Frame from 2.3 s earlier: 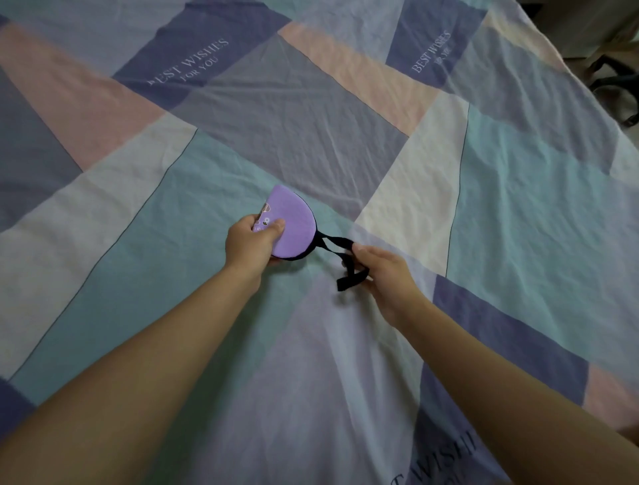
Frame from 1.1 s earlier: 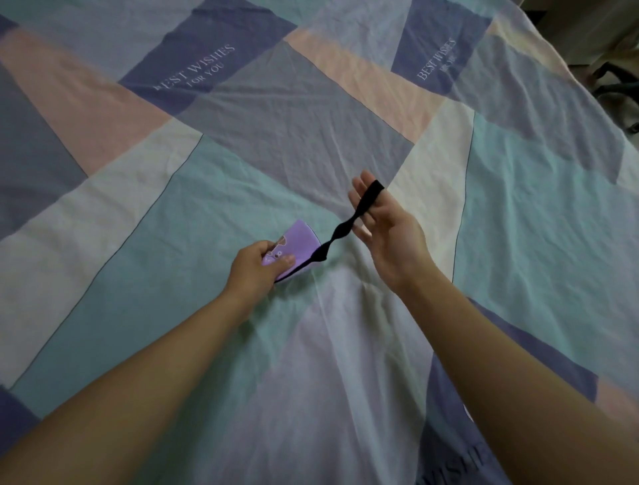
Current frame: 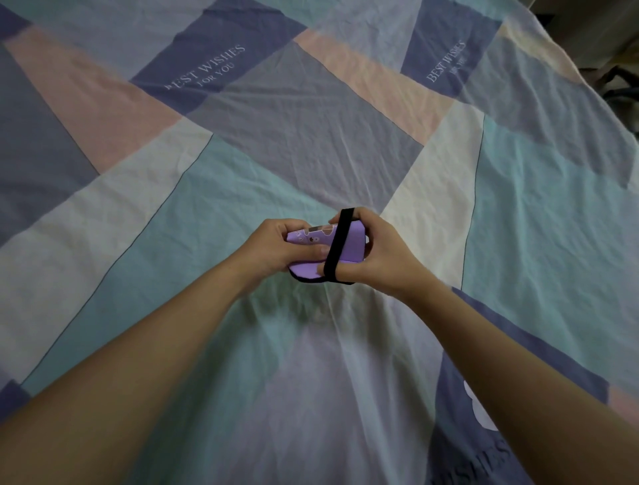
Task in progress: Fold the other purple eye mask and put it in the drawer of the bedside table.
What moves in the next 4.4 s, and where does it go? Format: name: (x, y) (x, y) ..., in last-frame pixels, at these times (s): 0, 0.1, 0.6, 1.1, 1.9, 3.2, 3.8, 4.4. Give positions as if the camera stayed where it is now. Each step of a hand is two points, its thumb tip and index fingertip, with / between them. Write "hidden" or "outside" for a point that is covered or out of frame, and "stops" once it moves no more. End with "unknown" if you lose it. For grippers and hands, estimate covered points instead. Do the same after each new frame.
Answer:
purple eye mask with black strap: (327, 250) (330, 251) (341, 207) (290, 209) hidden hidden hidden hidden
left hand: (329, 255)/(323, 249) (331, 254)/(319, 251) (321, 207)/(326, 211) (267, 190)/(276, 200) unknown
right hand: (319, 269)/(332, 225) (321, 269)/(335, 224) (342, 227)/(337, 222) (308, 230)/(302, 227) unknown

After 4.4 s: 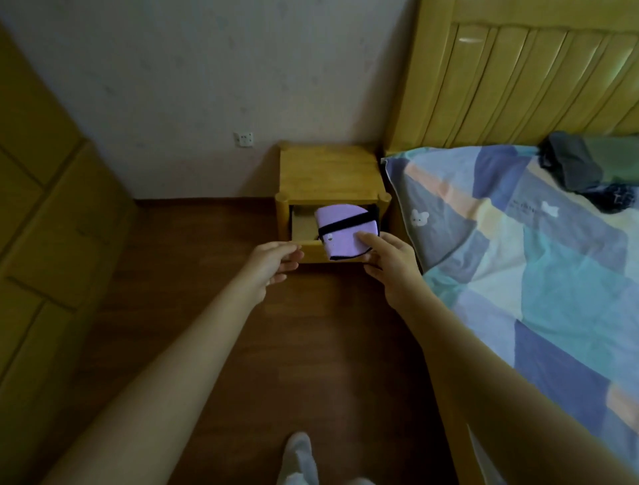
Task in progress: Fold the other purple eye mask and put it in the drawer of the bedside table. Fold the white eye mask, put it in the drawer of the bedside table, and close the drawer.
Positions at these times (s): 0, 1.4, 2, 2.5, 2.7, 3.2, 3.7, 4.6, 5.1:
purple eye mask with black strap: (346, 231) (310, 232) (308, 226) (314, 151) hidden hidden hidden hidden hidden
left hand: (296, 246)/(303, 246) (304, 227)/(307, 230) (309, 218)/(311, 220) (316, 99)/(319, 100) outside outside unknown
right hand: (357, 234)/(364, 241) (316, 236)/(317, 235) (319, 225)/(318, 225) (344, 117)/(340, 115) (361, 7)/outside outside unknown

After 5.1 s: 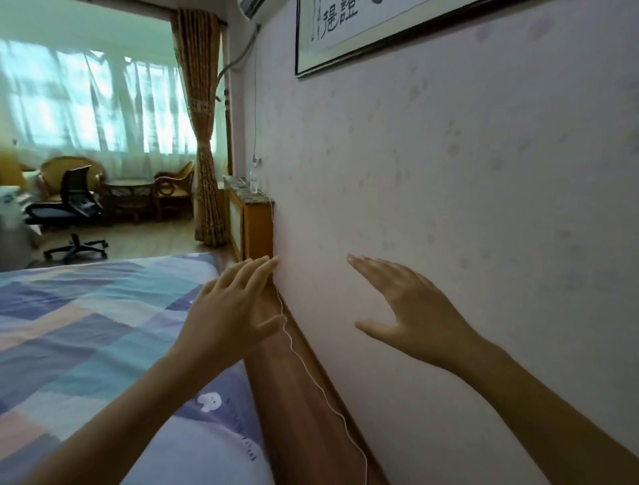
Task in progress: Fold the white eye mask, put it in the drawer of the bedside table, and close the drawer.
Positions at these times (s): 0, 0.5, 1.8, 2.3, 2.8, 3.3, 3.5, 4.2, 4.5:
left hand: (291, 315)/(276, 249) (273, 234)/(260, 205) (228, 167)/(222, 156) (175, 164)/(165, 153) (138, 168)/(127, 159) (111, 175)/(99, 168) (93, 182)/(79, 175) outside outside
right hand: (351, 323)/(347, 251) (314, 226)/(305, 196) (245, 162)/(242, 155) (191, 157)/(184, 150) (148, 158)/(138, 151) (108, 166)/(97, 161) (88, 172)/(76, 169) outside outside

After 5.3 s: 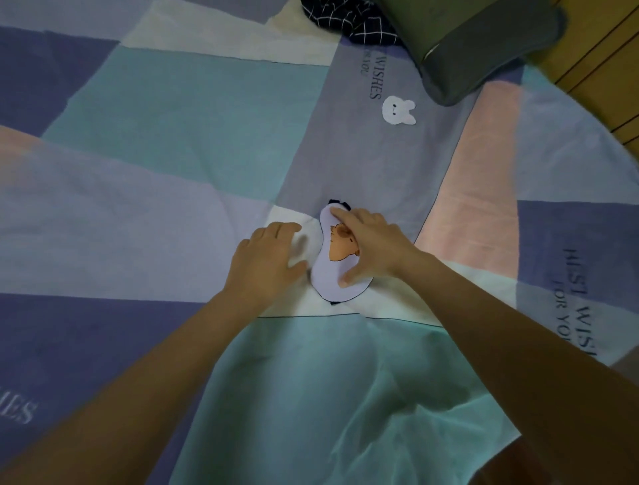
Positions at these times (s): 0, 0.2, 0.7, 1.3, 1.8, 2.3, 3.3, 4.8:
white eye mask with orange cartoon print: (337, 252) (333, 261) (342, 241) (287, 194) (269, 211) (241, 211) (308, 217) hidden
left hand: (304, 255)/(296, 222) (308, 250)/(307, 237) (342, 222)/(332, 203) (280, 197)/(279, 190) (258, 216)/(249, 220) (234, 220)/(226, 228) (305, 224)/(294, 212) unknown
right hand: (344, 281)/(335, 210) (338, 273)/(329, 231) (340, 245)/(340, 250) (341, 229)/(340, 238) (386, 180)/(352, 167) (385, 177)/(356, 223) (308, 218)/(328, 159) unknown

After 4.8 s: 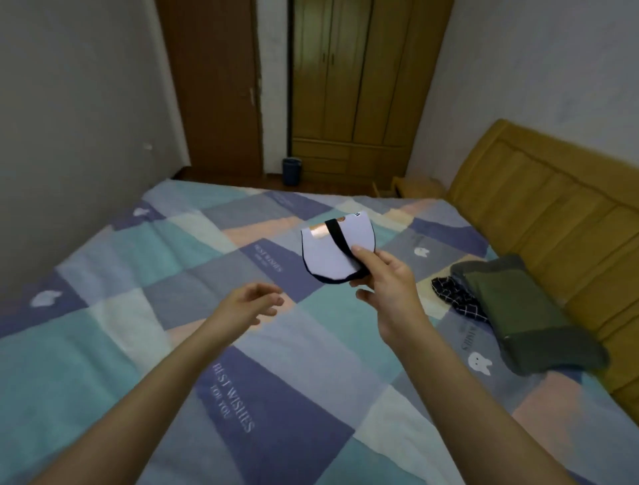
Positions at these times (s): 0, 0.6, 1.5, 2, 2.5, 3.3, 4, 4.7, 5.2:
white eye mask with orange cartoon print: (337, 247) hidden hidden hidden outside outside (91, 54) (197, 55) (258, 67)

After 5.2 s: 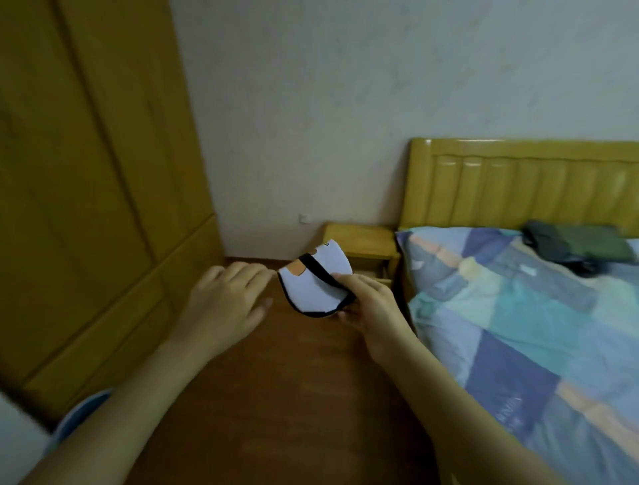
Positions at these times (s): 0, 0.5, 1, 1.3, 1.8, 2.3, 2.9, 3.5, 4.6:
white eye mask with orange cartoon print: (316, 281) (368, 204) (365, 212) (360, 226) (358, 251) (362, 260) (358, 239) (358, 239) hidden
wooden bedside table drawer: (369, 272) (369, 272) (369, 272) (369, 272) (369, 272) (369, 272) (354, 267) (355, 262) (356, 252)
left hand: (267, 301)/(264, 279) (347, 224)/(345, 214) (352, 230)/(348, 220) (352, 245)/(348, 236) (352, 266)/(348, 258) (352, 268)/(348, 260) (352, 278)/(351, 272) (348, 277)/(352, 261) (350, 254)/(351, 251)
right hand: (333, 275)/(328, 284) (376, 223)/(375, 227) (370, 234)/(372, 238) (364, 251)/(366, 250) (366, 270)/(366, 272) (374, 277)/(376, 278) (359, 284)/(357, 273) (365, 279)/(357, 264) (367, 257)/(363, 251)

